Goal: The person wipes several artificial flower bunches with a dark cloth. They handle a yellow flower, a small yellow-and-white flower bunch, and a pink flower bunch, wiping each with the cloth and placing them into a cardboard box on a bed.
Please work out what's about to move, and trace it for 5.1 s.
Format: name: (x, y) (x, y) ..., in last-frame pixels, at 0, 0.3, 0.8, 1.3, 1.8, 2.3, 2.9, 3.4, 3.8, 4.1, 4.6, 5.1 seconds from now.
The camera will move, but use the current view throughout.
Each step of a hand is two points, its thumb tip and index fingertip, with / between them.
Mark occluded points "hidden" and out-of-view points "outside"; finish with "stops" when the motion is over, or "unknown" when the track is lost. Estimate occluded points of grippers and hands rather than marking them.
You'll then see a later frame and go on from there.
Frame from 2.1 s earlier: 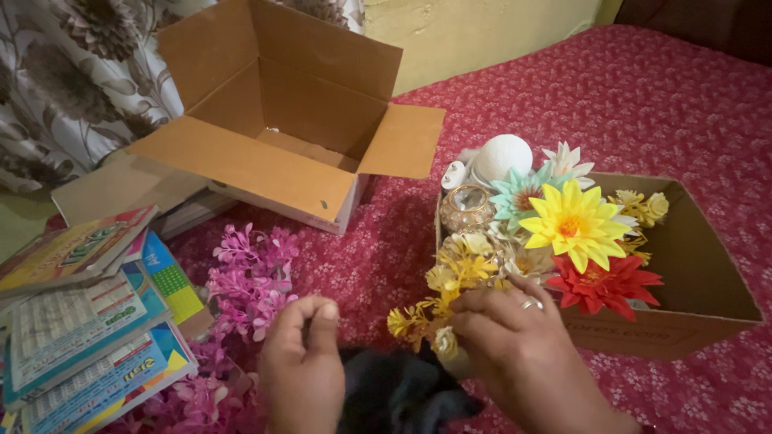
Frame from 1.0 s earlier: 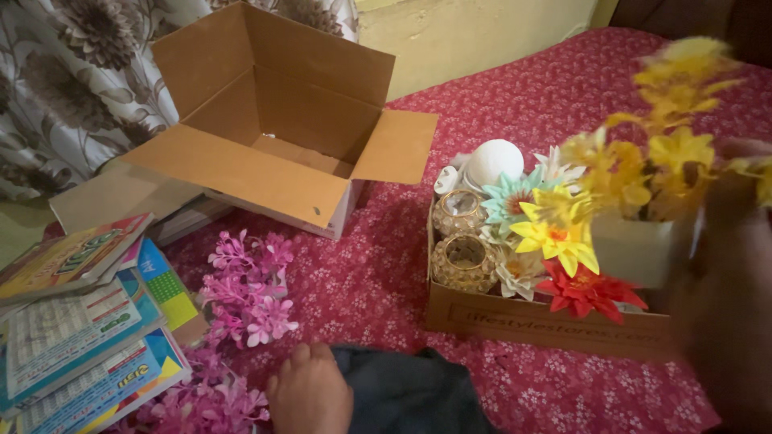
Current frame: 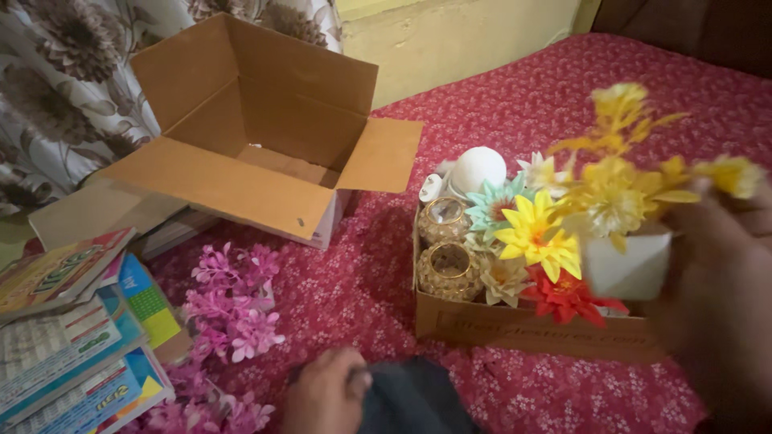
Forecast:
yellow-and-white flower bunch in white pot: (625, 199) (561, 230) (489, 307) (461, 298) (479, 298) (474, 336) (467, 327) (469, 319) (477, 313) (469, 326) (461, 336) (451, 347)
dark grey cloth: (404, 398) (404, 348) (436, 343) (431, 375) (386, 363) (402, 342) (380, 340) (405, 353) (401, 334) (345, 352) (422, 338) (387, 358)
left hand: (364, 376)/(360, 360) (323, 329)/(332, 317) (469, 382)/(443, 330) (468, 389)/(425, 336) (371, 340)/(348, 307) (422, 353)/(406, 311) (383, 334)/(376, 301) (414, 369)/(413, 341) (418, 369)/(431, 338) (309, 333)/(303, 291) (452, 369)/(453, 315) (396, 339)/(380, 320)
right hand: (627, 234)/(631, 203) (619, 210)/(592, 202) (508, 286)/(485, 260) (472, 400)/(469, 260) (479, 355)/(492, 271) (462, 390)/(457, 311) (454, 370)/(446, 300) (461, 343)/(468, 309) (472, 341)/(461, 291) (461, 351)/(456, 306) (436, 365)/(415, 322) (451, 346)/(423, 321)

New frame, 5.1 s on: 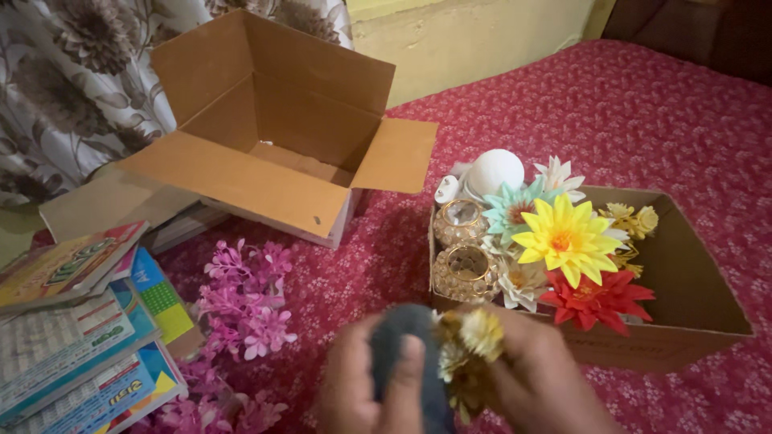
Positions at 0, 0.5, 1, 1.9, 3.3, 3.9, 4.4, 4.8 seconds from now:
yellow-and-white flower bunch in white pot: (468, 352) (466, 319) (450, 366) (461, 333) (473, 303) (501, 265) (435, 287) (442, 278)
dark grey cloth: (408, 362) (439, 349) (400, 344) (390, 338) (395, 337) (443, 336) (370, 350) (364, 359)
left hand: (413, 342)/(396, 322) (491, 375)/(476, 327) (412, 345)/(406, 326) (416, 366)/(361, 312) (402, 356)/(380, 322) (409, 353)/(392, 305) (369, 345)/(356, 310) (360, 337)/(341, 328)
right hand: (468, 350)/(439, 324) (452, 365)/(438, 359) (427, 389)/(423, 354) (478, 332)/(432, 321) (437, 359)/(432, 317) (490, 309)/(471, 282) (432, 373)/(428, 307) (440, 348)/(441, 293)

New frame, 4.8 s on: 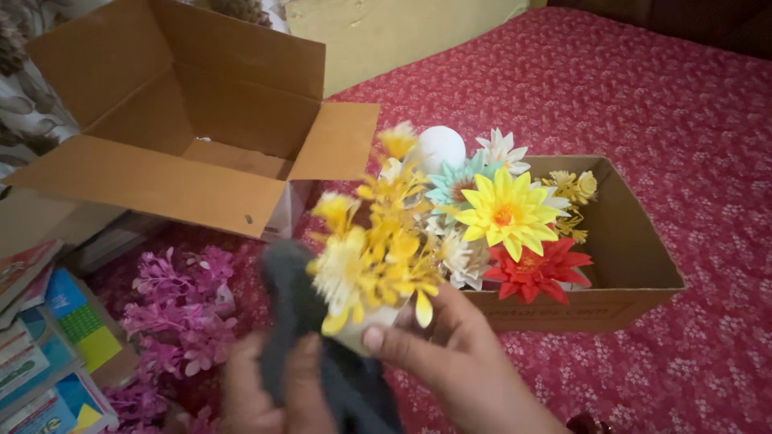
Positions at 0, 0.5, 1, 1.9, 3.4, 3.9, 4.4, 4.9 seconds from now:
yellow-and-white flower bunch in white pot: (376, 259) (421, 219) (445, 215) (652, 232) (596, 224) (583, 203) (590, 196) (589, 209)
dark grey cloth: (320, 350) (340, 326) (347, 334) (325, 327) stops
left hand: (300, 329)/(281, 323) (335, 376)/(321, 325) (381, 316)/(330, 254) (619, 236)/(637, 219) (590, 245)/(556, 218) (580, 235)/(573, 225) (591, 226)/(598, 230) (537, 256)/(535, 228)
right hand: (374, 333)/(380, 275) (419, 288)/(406, 268) (488, 263)/(483, 194) (625, 227)/(609, 202) (615, 235)/(605, 231) (624, 232)/(601, 212) (620, 223)/(591, 215) (589, 206)/(566, 170)

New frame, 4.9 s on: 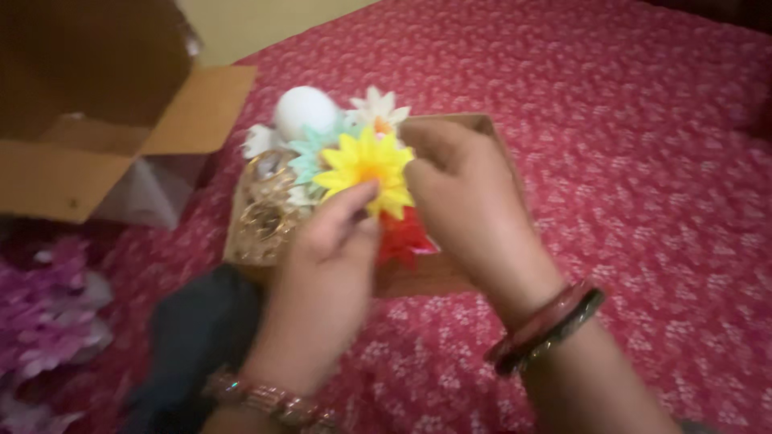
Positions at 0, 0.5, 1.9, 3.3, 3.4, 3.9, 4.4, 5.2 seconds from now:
yellow-and-white flower bunch in white pot: (453, 170) (435, 190) stops
dark grey cloth: (199, 344) (199, 344) (201, 389) (171, 318) (220, 295) (210, 323) (214, 339) (130, 364)
pink flower bunch in white pot: (24, 344) (24, 344) (245, 299) (261, 263) (269, 231) (253, 283) (248, 337) (283, 317)
left hand: (369, 227)/(377, 196) (99, 368)/(101, 346) (130, 346)/(149, 315) (119, 360)/(112, 291) (184, 357)/(178, 298) (124, 345)/(120, 302) (173, 346)/(174, 316) outside/(13, 289)
right hand: (417, 168)/(401, 131) (260, 321)/(232, 286) (217, 368)/(221, 289) (218, 359)/(242, 264) (205, 383)/(223, 280) (190, 392)/(215, 289) outside/(192, 332) (253, 374)/(241, 312)

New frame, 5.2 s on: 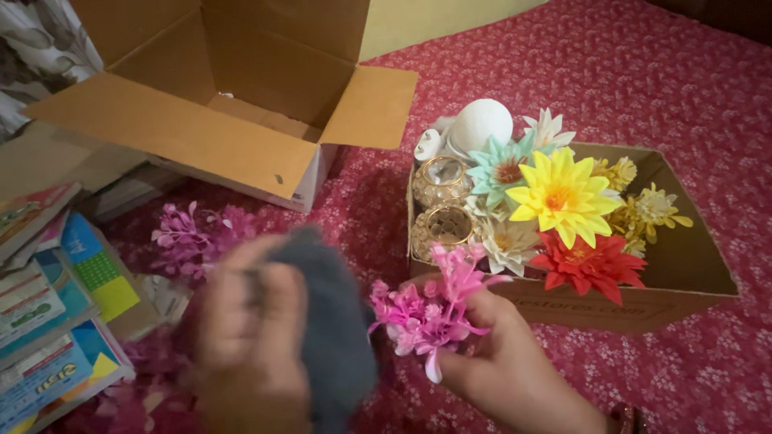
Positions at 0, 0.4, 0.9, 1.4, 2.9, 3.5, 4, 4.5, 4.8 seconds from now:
dark grey cloth: (323, 325) (383, 316) (374, 279) (348, 320) (375, 302) (384, 311) (394, 342) (402, 363) (402, 362)
pink flower bunch in white pot: (434, 311) (448, 321) (455, 336) (423, 314) (452, 274) (456, 265) (450, 270) (445, 271) (440, 283)
left hand: (277, 261)/(279, 232) (399, 321)/(392, 292) (437, 338)/(446, 302) (347, 295)/(319, 227) (440, 359)/(453, 331) (475, 362)/(485, 323) (347, 307)/(333, 255) (400, 314)/(388, 285) (386, 314)/(376, 294)
right hand: (431, 362)/(418, 298) (430, 362)/(418, 316) (422, 360)/(419, 338) (432, 345)/(404, 305) (440, 321)/(432, 276) (451, 312)/(445, 270) (438, 307)/(435, 271) (431, 319)/(430, 258) (409, 321)/(395, 293)

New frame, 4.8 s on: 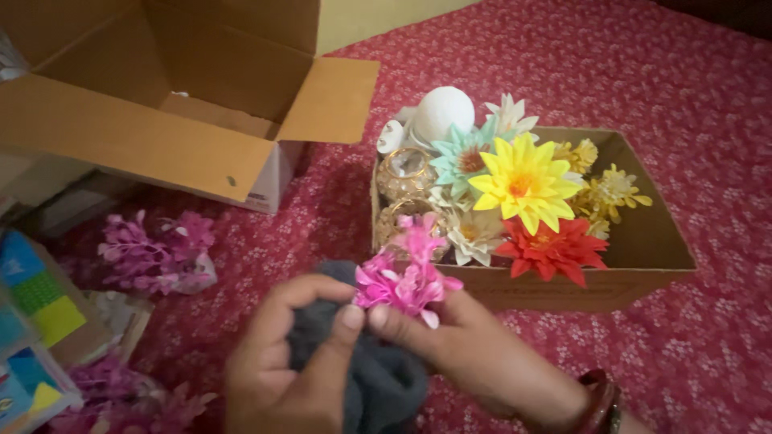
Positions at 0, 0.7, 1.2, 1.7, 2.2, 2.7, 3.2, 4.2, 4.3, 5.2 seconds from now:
dark grey cloth: (368, 364) (322, 344) (350, 384) (333, 359) (351, 334) (359, 358) (296, 360) (345, 407) (337, 403) (349, 282)
pink flower bunch in white pot: (405, 280) (373, 286) (377, 280) (389, 276) (407, 317) (410, 313) (398, 289) (387, 326) (390, 311) (362, 204)
left hand: (350, 316)/(339, 295) (372, 323)/(353, 253) (344, 318)/(330, 292) (280, 288)/(284, 265) (373, 342)/(346, 251) (352, 317)/(360, 275) (273, 290)/(238, 235) (344, 312)/(357, 294) (334, 325)/(333, 269) (383, 349)/(367, 275)
right hand: (373, 321)/(361, 293) (382, 332)/(363, 284) (384, 299)/(365, 273) (407, 316)/(386, 256) (393, 345)/(370, 288) (400, 333)/(378, 287) (413, 305)/(380, 272) (394, 342)/(378, 315) (400, 323)/(383, 304) (380, 365)/(353, 318)

